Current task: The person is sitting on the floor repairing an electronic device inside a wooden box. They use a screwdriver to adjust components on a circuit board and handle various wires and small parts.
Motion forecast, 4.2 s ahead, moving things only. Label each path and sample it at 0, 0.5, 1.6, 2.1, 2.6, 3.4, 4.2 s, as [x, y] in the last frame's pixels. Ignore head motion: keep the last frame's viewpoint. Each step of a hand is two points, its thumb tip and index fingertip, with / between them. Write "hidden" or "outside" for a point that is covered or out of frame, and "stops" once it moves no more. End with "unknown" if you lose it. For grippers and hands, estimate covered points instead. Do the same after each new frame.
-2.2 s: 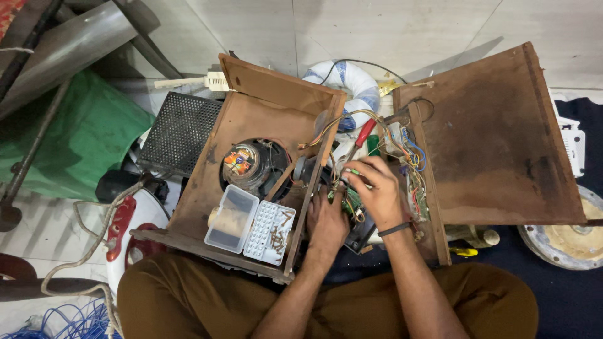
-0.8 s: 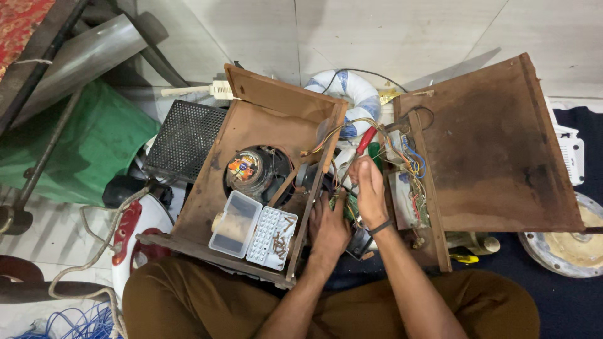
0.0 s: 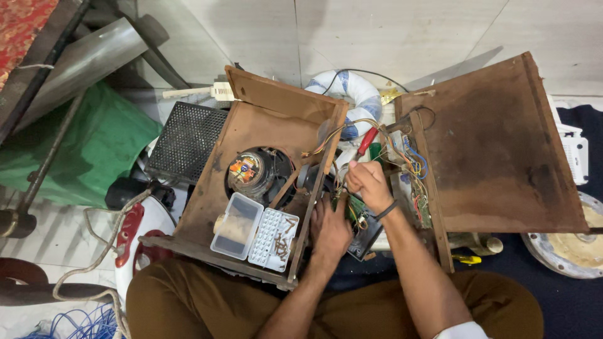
right hand: [355, 164]/[364, 185] [349, 159]/[354, 165] [364, 160]/[365, 176] [364, 153]/[357, 164] [355, 169]/[370, 189] [361, 159]/[355, 176] [354, 164]/[353, 172]

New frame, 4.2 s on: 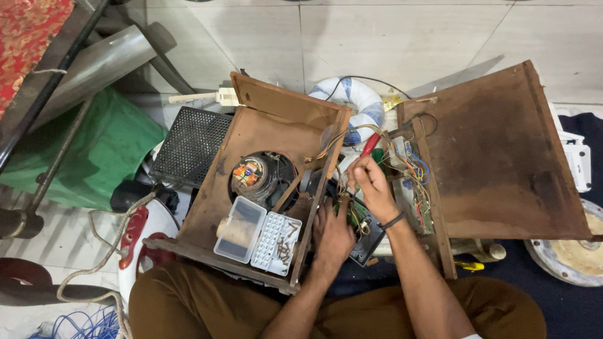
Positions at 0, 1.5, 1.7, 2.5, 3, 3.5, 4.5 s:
right hand: [356, 169]/[355, 176] [345, 189]/[345, 171] [346, 190]/[349, 164] [351, 195]/[343, 168] [346, 174]/[359, 181] [345, 190]/[358, 200] [355, 179]/[371, 200]

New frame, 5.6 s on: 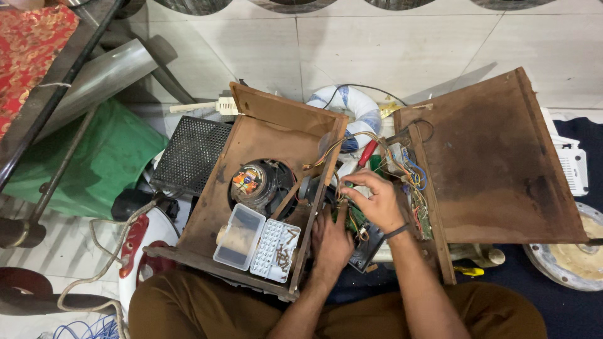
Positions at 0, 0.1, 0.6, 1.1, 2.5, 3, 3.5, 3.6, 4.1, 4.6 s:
light green screwdriver: [348, 187] [349, 188] [355, 188] [354, 190] [359, 185] stops
right hand: [344, 191]/[346, 181] [350, 191]/[344, 182] [347, 191]/[352, 177] [347, 197]/[350, 180] [357, 190]/[352, 164] [351, 193]/[354, 176] [353, 191]/[353, 176] [358, 186]/[358, 170] [364, 182]/[358, 166] [361, 182]/[355, 167]

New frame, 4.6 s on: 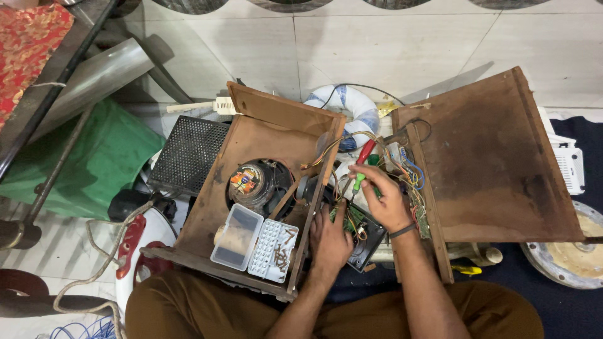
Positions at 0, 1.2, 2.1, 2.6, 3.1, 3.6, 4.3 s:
light green screwdriver: [356, 186] [360, 186] [360, 184] [361, 183] [368, 180] stops
right hand: [359, 182]/[353, 167] [357, 182]/[358, 165] [353, 188]/[357, 167] [356, 184]/[359, 164] [362, 181]/[367, 161] stops

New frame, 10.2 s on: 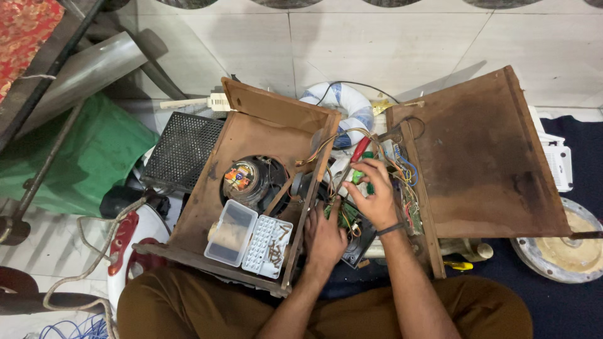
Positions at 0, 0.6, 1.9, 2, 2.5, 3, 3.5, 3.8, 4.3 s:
light green screwdriver: [354, 181] [355, 182] [370, 175] [374, 174] [375, 173] [364, 177] [326, 199] [316, 208] [310, 214]
left hand: [340, 231]/[336, 198] [339, 230]/[336, 197] [340, 231]/[336, 198] [340, 230]/[336, 198] [343, 225]/[335, 196] [333, 236]/[333, 219] [279, 242]/[275, 233] [271, 233]/[275, 225] [278, 261]/[280, 249]
right hand: [347, 183]/[354, 165] [352, 179]/[355, 164] [379, 170]/[384, 151] [387, 166]/[393, 147] [394, 161]/[404, 143] [388, 161]/[399, 140] [342, 182]/[347, 159] [328, 194]/[329, 172] [317, 202]/[318, 180]

